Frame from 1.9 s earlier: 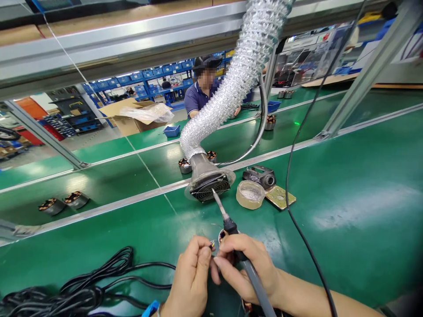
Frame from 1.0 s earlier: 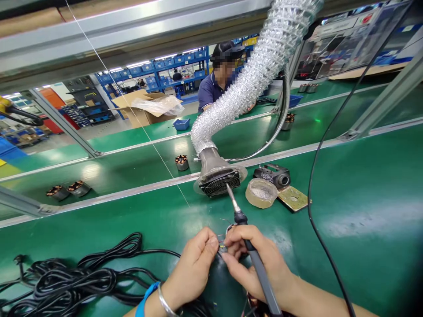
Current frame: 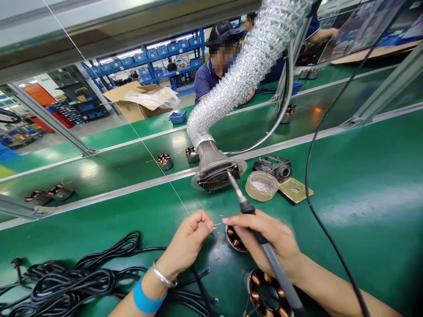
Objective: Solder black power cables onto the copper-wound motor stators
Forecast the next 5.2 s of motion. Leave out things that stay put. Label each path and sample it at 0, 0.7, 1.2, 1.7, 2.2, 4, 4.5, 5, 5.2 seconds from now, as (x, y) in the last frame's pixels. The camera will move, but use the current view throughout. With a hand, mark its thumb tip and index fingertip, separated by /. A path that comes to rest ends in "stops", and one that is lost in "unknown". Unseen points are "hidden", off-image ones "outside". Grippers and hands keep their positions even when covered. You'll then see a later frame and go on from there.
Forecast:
grey soldering iron: (266, 245) (303, 228) (296, 235) (291, 252) (292, 250) hidden hidden (253, 240) (256, 249)
black power cable: (118, 249) (126, 241) (128, 239) (129, 239) (129, 239) hidden (105, 270) (97, 266) (107, 257)
thin solder wire: (145, 147) (152, 146) (154, 146) (154, 146) (154, 146) hidden (132, 130) (129, 128) (127, 127)
left hand: (216, 221)/(208, 232) (217, 212)/(211, 222) stops
right hand: (242, 229)/(233, 223) (263, 218)/(257, 215) (260, 226)/(250, 221) (264, 238)/(247, 230) (267, 237)/(250, 230) unknown

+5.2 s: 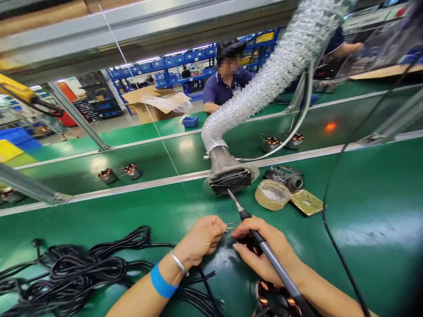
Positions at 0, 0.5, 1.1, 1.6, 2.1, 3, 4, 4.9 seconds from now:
grey soldering iron: (268, 252) (271, 248) (330, 246) (320, 236) (324, 262) (332, 287) (336, 282) (268, 262)
black power cable: (127, 243) (137, 237) (143, 235) (145, 234) (146, 233) (148, 233) (152, 232) (137, 239)
thin solder wire: (155, 126) (158, 136) (160, 142) (162, 145) (162, 146) (163, 144) (164, 145) (157, 134)
left hand: (231, 224)/(220, 230) (233, 222)/(222, 234) (232, 224)/(223, 235) (229, 225)/(223, 237) (230, 226)/(223, 239) (232, 227)/(225, 240) (233, 226)/(225, 239) (231, 229)/(229, 245)
right hand: (241, 240)/(240, 232) (250, 230)/(245, 224) (286, 233)/(273, 218) (283, 230)/(274, 227) (288, 254)/(272, 242) (291, 271)/(274, 258) (296, 264)/(282, 248) (249, 237)/(240, 238)

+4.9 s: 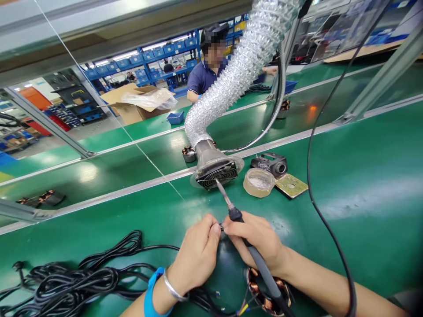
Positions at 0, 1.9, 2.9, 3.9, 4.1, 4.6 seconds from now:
grey soldering iron: (252, 252) (234, 219) (248, 258) (254, 254) (258, 256) (317, 266)
black power cable: (120, 249) (181, 246) (110, 264) (126, 248) (126, 248) (130, 247)
copper-wound motor stator: (190, 154) (175, 157) (144, 198) stops
copper-wound motor stator: hidden (187, 155) (162, 191) stops
left hand: (218, 224)/(218, 239) (183, 158)/(183, 155) (220, 232)/(222, 246) (222, 228)/(216, 241) (223, 229)/(217, 243) (222, 230)/(218, 245)
right hand: (235, 229)/(225, 232) (234, 230)/(230, 240) (232, 240)/(221, 237) (240, 238)/(229, 235) (243, 241)/(230, 234) (281, 252)/(268, 234)

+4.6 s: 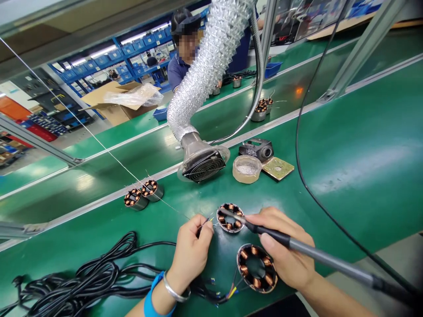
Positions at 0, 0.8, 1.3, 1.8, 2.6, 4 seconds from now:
grey soldering iron: (294, 244) (294, 237) (291, 266) (296, 261) (300, 262) (302, 214)
right hand: (262, 235)/(249, 220) (262, 232)/(253, 225) (261, 256)/(247, 245) (265, 254)/(253, 240) (268, 254)/(256, 239) (275, 196)/(267, 189)

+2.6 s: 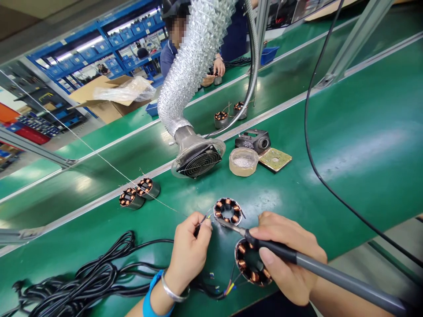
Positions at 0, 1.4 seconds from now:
grey soldering iron: (299, 259) (300, 207)
thin solder wire: (100, 156) (93, 148)
right hand: (265, 251)/(253, 237) (272, 189)/(264, 182)

